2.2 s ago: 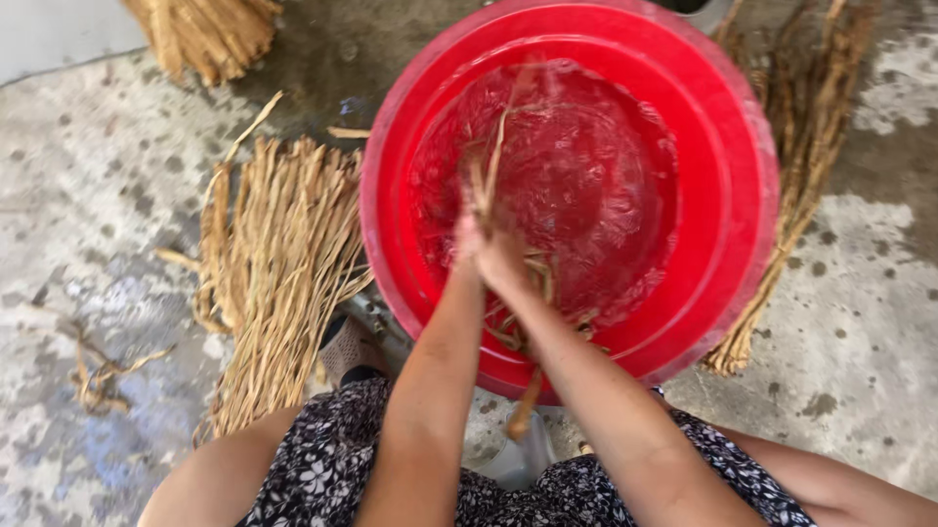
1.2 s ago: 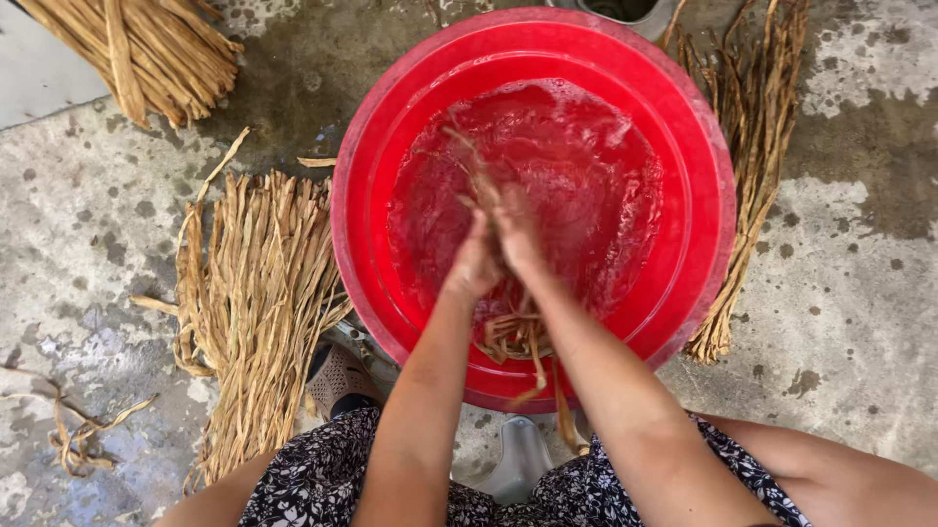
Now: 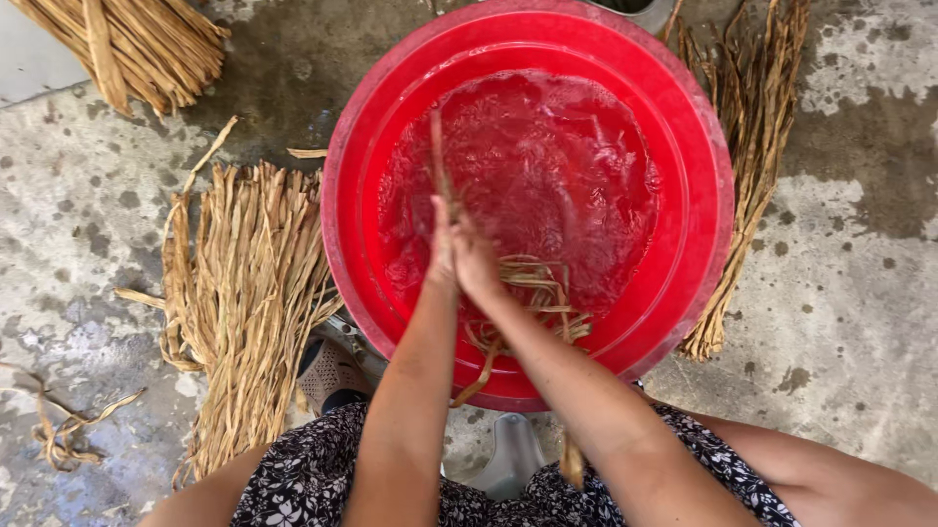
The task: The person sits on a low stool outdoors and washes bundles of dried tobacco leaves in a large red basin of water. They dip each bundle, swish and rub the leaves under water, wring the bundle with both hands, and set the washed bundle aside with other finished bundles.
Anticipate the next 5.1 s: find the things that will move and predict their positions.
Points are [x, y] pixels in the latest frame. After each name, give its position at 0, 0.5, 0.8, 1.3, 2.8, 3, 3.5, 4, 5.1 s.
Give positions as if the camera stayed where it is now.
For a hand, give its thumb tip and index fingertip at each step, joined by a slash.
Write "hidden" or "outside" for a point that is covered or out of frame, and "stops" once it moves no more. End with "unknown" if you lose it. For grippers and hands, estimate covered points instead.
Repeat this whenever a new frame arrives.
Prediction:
small bundle of long dried leaves: [498, 266] [522, 258] [528, 212] [480, 200] [420, 163] [472, 167] [474, 167] [490, 178] [460, 149]
left hand: [432, 191]/[471, 201] [545, 195]/[528, 175] [452, 169]/[435, 179] [482, 187]/[516, 185] [421, 203]/[462, 185] [478, 197]/[510, 201] [501, 205]/[506, 195] [523, 254]/[512, 264] [461, 208]/[485, 206]
right hand: [459, 203]/[454, 194] [539, 164]/[524, 171] [596, 153]/[589, 162] [485, 195]/[474, 185] [438, 225]/[447, 198] [491, 194]/[486, 217] [502, 184]/[482, 207] [525, 205]/[513, 214] [448, 221]/[447, 217]

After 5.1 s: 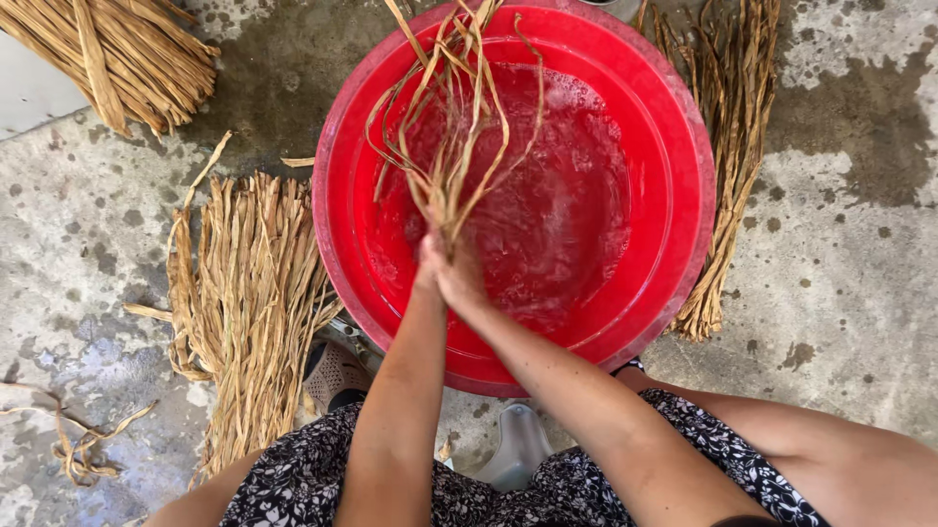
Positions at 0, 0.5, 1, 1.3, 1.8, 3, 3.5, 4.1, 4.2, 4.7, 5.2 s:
small bundle of long dried leaves: [447, 146] [453, 144] [497, 161] [491, 165] [501, 172] [488, 155] [511, 149] [539, 149] [536, 151] [520, 154] [538, 152]
left hand: [451, 204]/[476, 202] [435, 187]/[465, 186] [499, 220]/[469, 217] [496, 238]/[495, 239] [474, 237]/[480, 221] [472, 196]/[480, 214] [404, 185]/[381, 149] [424, 177]/[425, 182] [412, 178]/[421, 179] [505, 259]/[491, 254] [452, 169]/[423, 140]
right hand: [439, 216]/[439, 213] [430, 227]/[423, 199] [555, 175]/[535, 195] [529, 183]/[520, 181] [533, 217]/[539, 214] [474, 215]/[473, 215] [499, 228]/[493, 230] [514, 227]/[508, 227] [516, 223]/[510, 226] [481, 224]/[472, 228] [523, 216]/[516, 213]

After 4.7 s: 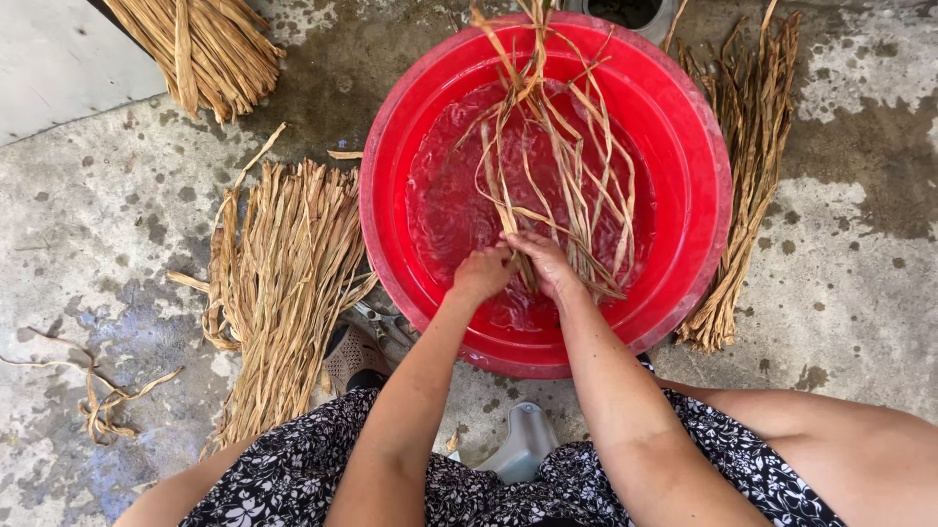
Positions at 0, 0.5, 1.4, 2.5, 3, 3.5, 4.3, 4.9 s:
single thin dark leaf strand: hidden hidden [38, 50] [111, 328] stops
left hand: [527, 258]/[514, 255] [485, 170]/[461, 143] outside unknown
right hand: [509, 222]/[499, 227] [547, 220]/[541, 218] [555, 220]/[546, 224] [515, 232]/[513, 236] [504, 221]/[499, 223] [541, 240]/[532, 239] [515, 245]/[505, 248] [523, 232]/[532, 230]

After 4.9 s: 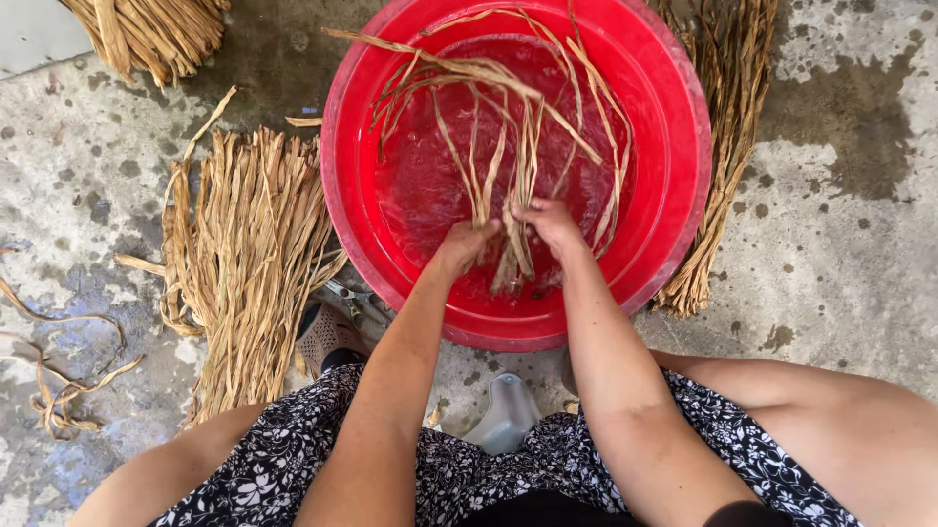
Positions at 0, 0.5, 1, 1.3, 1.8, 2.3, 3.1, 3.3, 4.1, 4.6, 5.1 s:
small bundle of long dried leaves: [520, 132] [518, 130] [515, 139] [512, 136] [510, 136] [526, 142] [506, 135] [523, 138] [511, 135] [482, 156] [498, 147]
left hand: [513, 214]/[507, 222] [512, 223]/[506, 225] [514, 234]/[515, 228] [511, 240]/[508, 231] [503, 237]/[500, 238] [513, 258]/[510, 257] [502, 208]/[499, 199] [520, 224]/[521, 214] [524, 224]/[514, 225] [452, 209]/[442, 192] [495, 191]/[490, 194]
right hand: [497, 201]/[507, 199] [501, 208]/[511, 201] [505, 197]/[503, 199] [504, 202]/[506, 203] [547, 174]/[554, 173] [499, 262]/[487, 260] [553, 135]/[539, 120] [561, 131]/[548, 112] [492, 177]/[481, 186] [550, 105]/[519, 118] [455, 137]/[438, 139]

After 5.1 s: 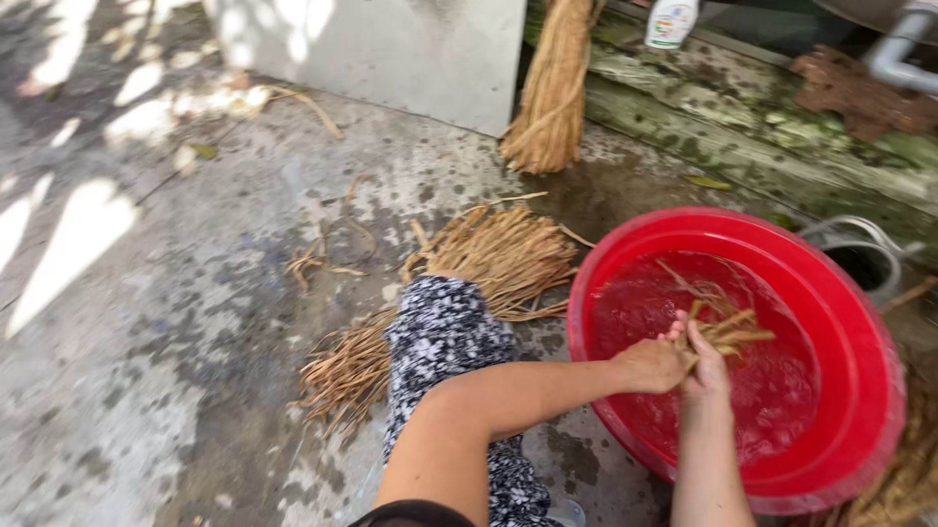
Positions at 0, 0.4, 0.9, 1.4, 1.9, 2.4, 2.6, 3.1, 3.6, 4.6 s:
small bundle of long dried leaves: [718, 334] [713, 392] [677, 309] [681, 369] [667, 337] [657, 374] [677, 299] [659, 397] [683, 314] [678, 305]
left hand: [697, 359]/[683, 362] [674, 399]/[662, 402] [635, 333]/[621, 341] [644, 381]/[641, 382] [606, 353]/[591, 376] [592, 344]/[587, 357] [601, 322]/[599, 323] [621, 426]/[607, 421] [608, 339]/[612, 339] [635, 349]/[639, 350]
right hand: [691, 307]/[676, 302] [783, 364]/[768, 353] [685, 325]/[654, 328] [758, 400]/[739, 388] [623, 324]/[611, 326] [797, 419]/[751, 396] [763, 384]/[696, 363] [683, 363]/[673, 367] [740, 368]/[688, 355] [719, 345]/[668, 338]

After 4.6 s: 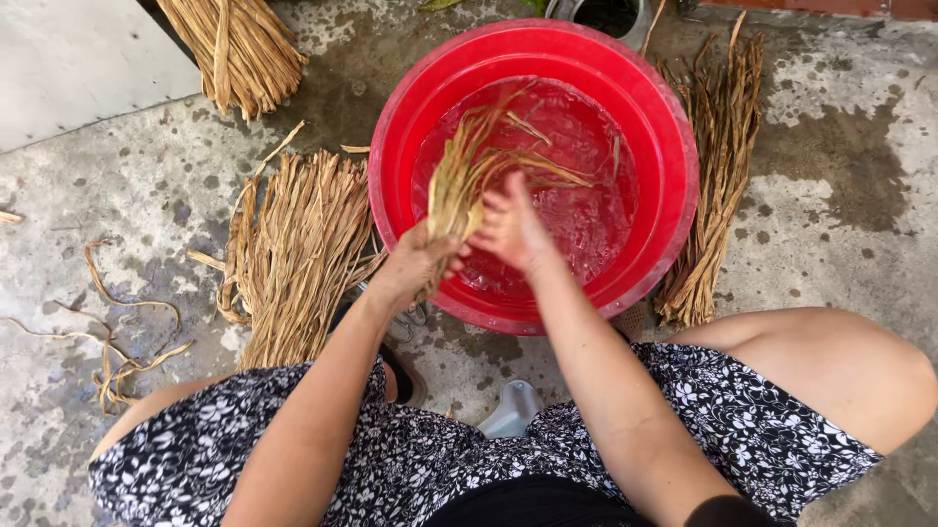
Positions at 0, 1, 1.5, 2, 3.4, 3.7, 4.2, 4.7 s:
small bundle of long dried leaves: [466, 168] [469, 173] [487, 117] [526, 154] [547, 121] [540, 159] [546, 207] [624, 197]
left hand: [458, 238]/[464, 233] [486, 237]/[484, 222] [509, 269]/[492, 216] [470, 275]/[466, 250] [441, 166]/[437, 128] [443, 215]/[438, 183] [427, 201]/[430, 161] [443, 194]/[443, 148]
right hand: [526, 175]/[490, 193] [471, 206]/[462, 218] [500, 190]/[496, 184] [496, 241]/[507, 235] [558, 203]/[552, 200] [516, 253]/[519, 252] [626, 221]/[636, 225] [888, 64]/[872, 71]

